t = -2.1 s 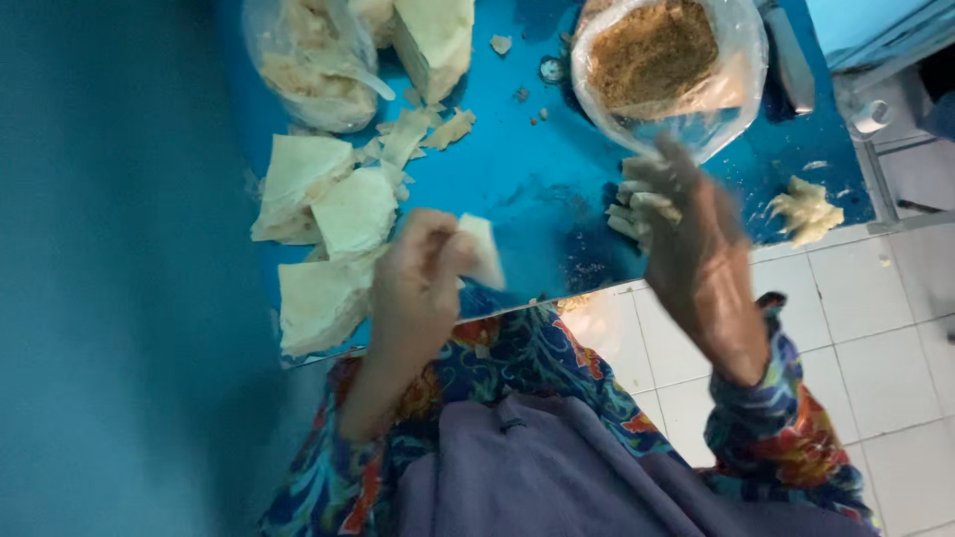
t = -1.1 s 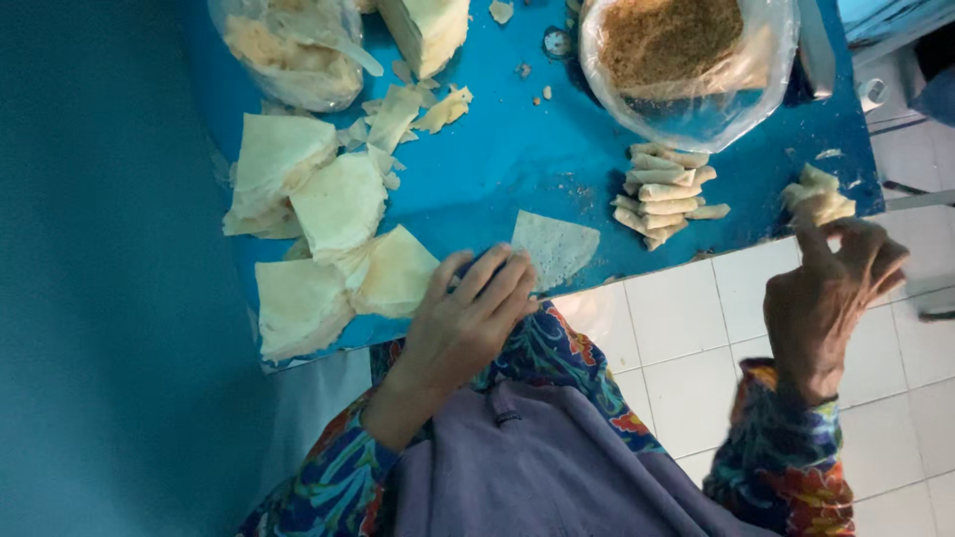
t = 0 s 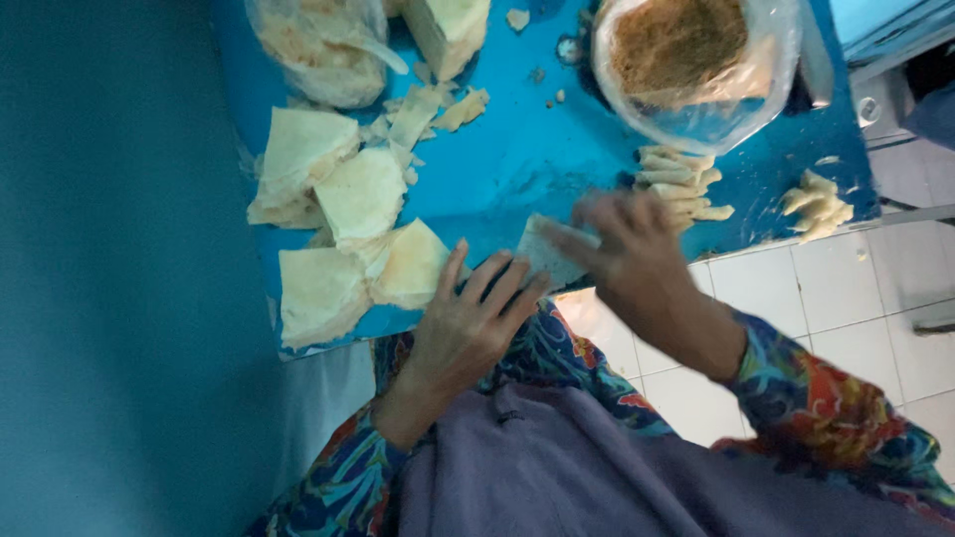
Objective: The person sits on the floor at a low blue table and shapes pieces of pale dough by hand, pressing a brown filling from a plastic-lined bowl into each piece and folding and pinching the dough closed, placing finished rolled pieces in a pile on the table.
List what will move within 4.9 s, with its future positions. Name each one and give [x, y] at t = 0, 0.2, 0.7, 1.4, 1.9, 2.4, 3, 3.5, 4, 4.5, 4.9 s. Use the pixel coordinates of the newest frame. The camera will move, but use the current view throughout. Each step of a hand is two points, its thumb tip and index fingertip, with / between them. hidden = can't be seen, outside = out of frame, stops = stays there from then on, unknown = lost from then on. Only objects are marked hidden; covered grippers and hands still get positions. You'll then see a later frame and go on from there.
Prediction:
thin translucent dough wrapper: [546, 254] [546, 254] [546, 254] [546, 254] [546, 254] [609, 272] [599, 265] [598, 250] [587, 247] [594, 247] [598, 255]
left hand: [526, 306]/[541, 274] [533, 313]/[550, 285] [559, 332]/[548, 306] [553, 304]/[531, 293] [555, 298]/[539, 294] [572, 302]/[569, 292] [565, 325]/[595, 287] [584, 289]/[589, 278] [580, 298]/[586, 273] [569, 279]/[574, 261] [574, 271]/[573, 260]
right hand: [592, 253]/[542, 224] [648, 235]/[624, 223] [676, 47]/outside [691, 219]/[699, 185] [638, 294]/[608, 278] [650, 261]/[644, 232] [630, 281]/[628, 233] [610, 276]/[597, 205] [620, 281]/[605, 235] [610, 269]/[599, 217] [603, 267]/[593, 210]

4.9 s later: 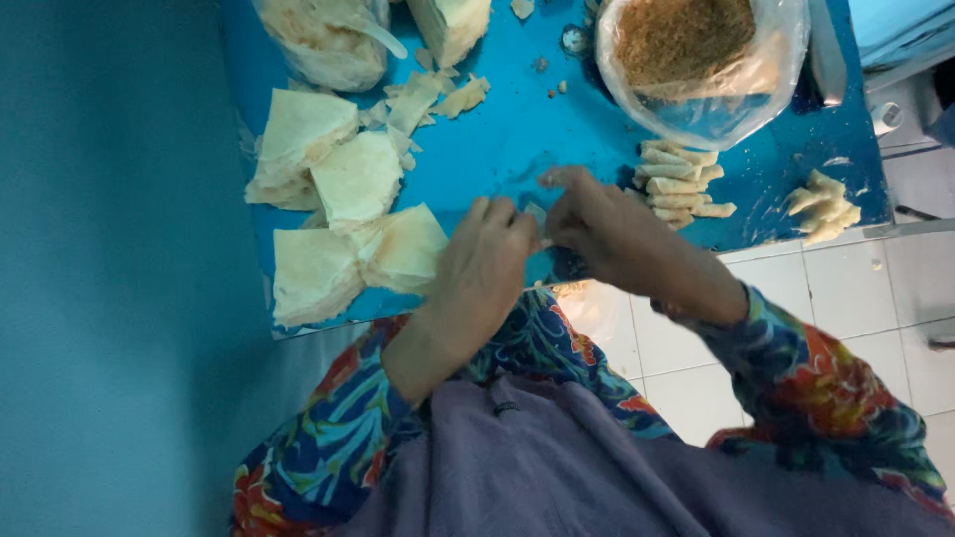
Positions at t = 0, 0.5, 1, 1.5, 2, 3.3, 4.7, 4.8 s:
thin translucent dough wrapper: [537, 224] [534, 220] [711, 128] stops
pale dough wrapper: [406, 249] [406, 249] [406, 249] [406, 249] [445, 204] [550, 242] [560, 237] [556, 246]
left hand: [529, 244]/[528, 234] [515, 263]/[518, 234] [490, 227]/[454, 164] [403, 212]/[407, 227] [424, 208]/[419, 201] [544, 240]/[532, 194] [532, 283]/[536, 267] [518, 288]/[529, 272]
right hand: [553, 240]/[543, 189] [566, 248]/[549, 209] [581, 238]/[548, 150] [704, 179]/[762, 113] [591, 212]/[624, 135] [579, 256]/[617, 156] [660, 265]/[585, 218] [657, 274]/[576, 229]

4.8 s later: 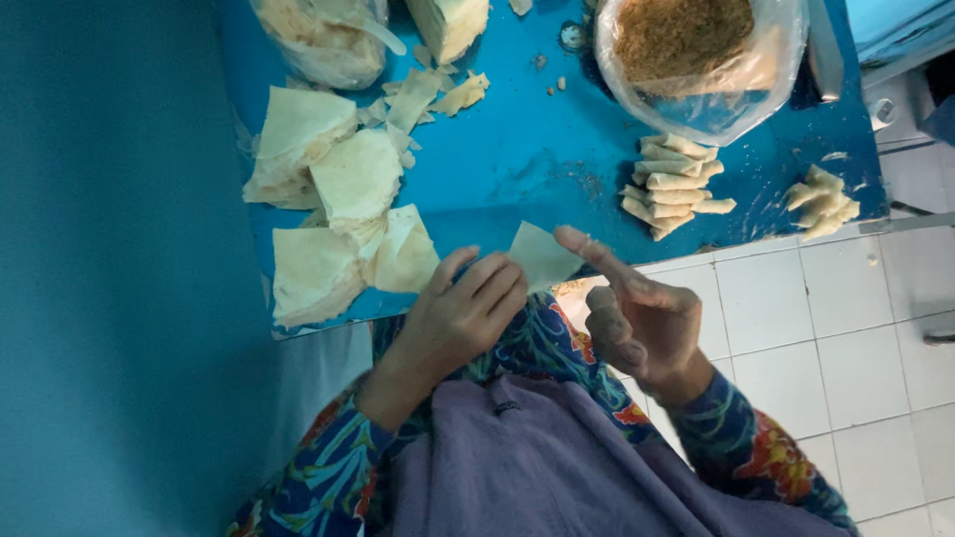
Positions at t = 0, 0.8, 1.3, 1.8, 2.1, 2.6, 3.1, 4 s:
pale dough wrapper: [543, 257] [519, 275] [530, 270] [548, 262] [555, 250] [540, 243] [550, 247] [546, 258]
left hand: [508, 295]/[519, 279] [492, 310]/[502, 294] [492, 309]/[508, 291] [512, 298]/[531, 280] [522, 290]/[537, 270] [513, 290]/[526, 265] [510, 292]/[525, 268] [503, 308]/[519, 281]
right hand: [641, 282]/[564, 237] [579, 309]/[529, 229] [662, 279]/[626, 217] [892, 257]/[862, 195] [865, 244]/[815, 209] [582, 239]/[538, 184] [661, 284]/[587, 256] [655, 7]/outside

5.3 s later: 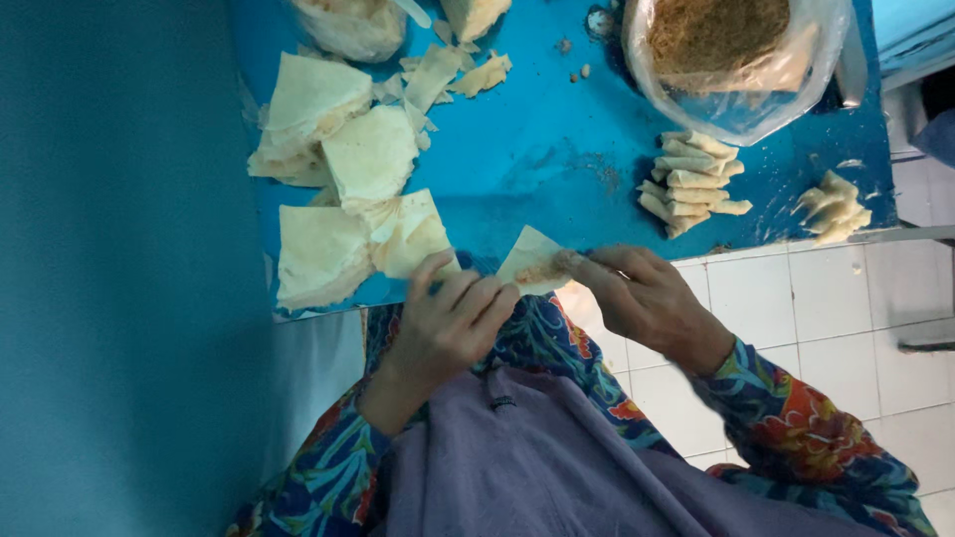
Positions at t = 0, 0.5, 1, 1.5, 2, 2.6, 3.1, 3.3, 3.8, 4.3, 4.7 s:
pale dough wrapper: [534, 263] [535, 263] [535, 262] [533, 251] [535, 259] [535, 251] [537, 248] [530, 233] [570, 226] hidden hidden
thin translucent dough wrapper: [413, 234] [413, 234] [413, 234] [413, 234] [413, 234] [413, 234] [413, 234] [413, 234] [413, 234] [549, 237] [566, 251]
left hand: [506, 296]/[509, 288] [515, 310]/[530, 285] [526, 301]/[534, 290] [527, 288]/[533, 264] [521, 267]/[522, 273] [520, 271]/[512, 269] [518, 310]/[511, 276] [553, 263]/[525, 196] [426, 205]/[422, 219] [538, 195]/[545, 196] [533, 209]/[544, 200]
right hand: [594, 272]/[567, 257] [582, 291]/[564, 277] [551, 307]/[550, 276] [563, 282]/[547, 223] [556, 273]/[539, 196] [565, 268]/[551, 230] [578, 295]/[561, 248] [577, 271]/[547, 212] [565, 236]/[596, 167] [732, 202]/[797, 125] [623, 254]/[651, 159]

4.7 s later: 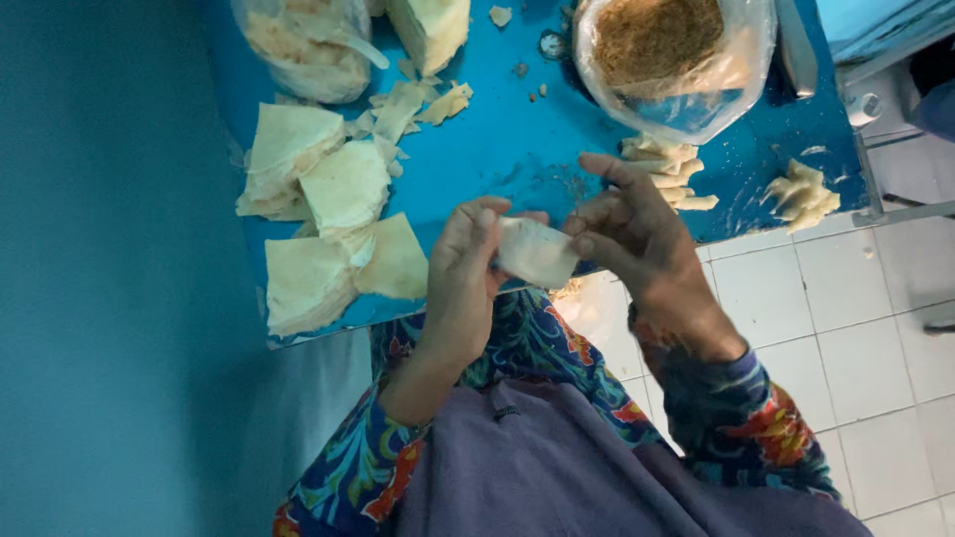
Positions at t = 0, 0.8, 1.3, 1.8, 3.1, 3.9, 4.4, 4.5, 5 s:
left hand: [493, 216]/[505, 207] [539, 264]/[525, 246] [505, 302]/[495, 266] [507, 311]/[501, 277] [486, 302]/[506, 267] [479, 288]/[473, 262] [485, 278]/[461, 262] stops
right hand: [576, 248]/[592, 163] [568, 225]/[567, 131] [777, 227]/[762, 177] [813, 237]/[778, 200] [590, 275]/[523, 251] [604, 43]/[608, 16] [650, 28]/outside [643, 103]/[636, 73] [544, 272]/[513, 258]

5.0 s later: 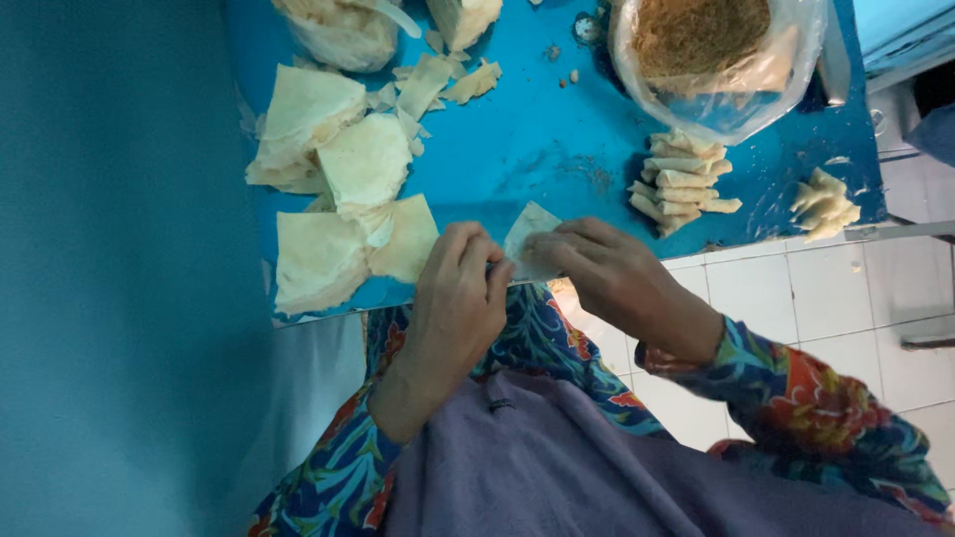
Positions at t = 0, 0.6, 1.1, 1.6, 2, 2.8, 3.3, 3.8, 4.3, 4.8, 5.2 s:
thin translucent dough wrapper: [530, 240] [545, 246] [541, 243] [535, 227] [529, 227] [534, 223] [535, 234] [534, 237] [586, 199] hidden hidden
left hand: [511, 265]/[494, 256] [517, 262]/[513, 251] [523, 280]/[529, 258] [528, 273]/[534, 257] [527, 281]/[533, 252] [522, 267]/[530, 245] [520, 274]/[532, 241] [555, 257]/[530, 191] [403, 200]/[397, 215] [402, 201]/[405, 197] [332, 230]/[342, 209]
right hand: [565, 266]/[539, 251] [591, 241]/[578, 222] [577, 255]/[575, 222] [560, 264]/[556, 234] [555, 254]/[550, 219] [560, 260]/[559, 225] [566, 256]/[553, 209] [566, 255]/[545, 196] [606, 210]/[629, 148] [740, 198]/[753, 134] [417, 278]/[401, 234]

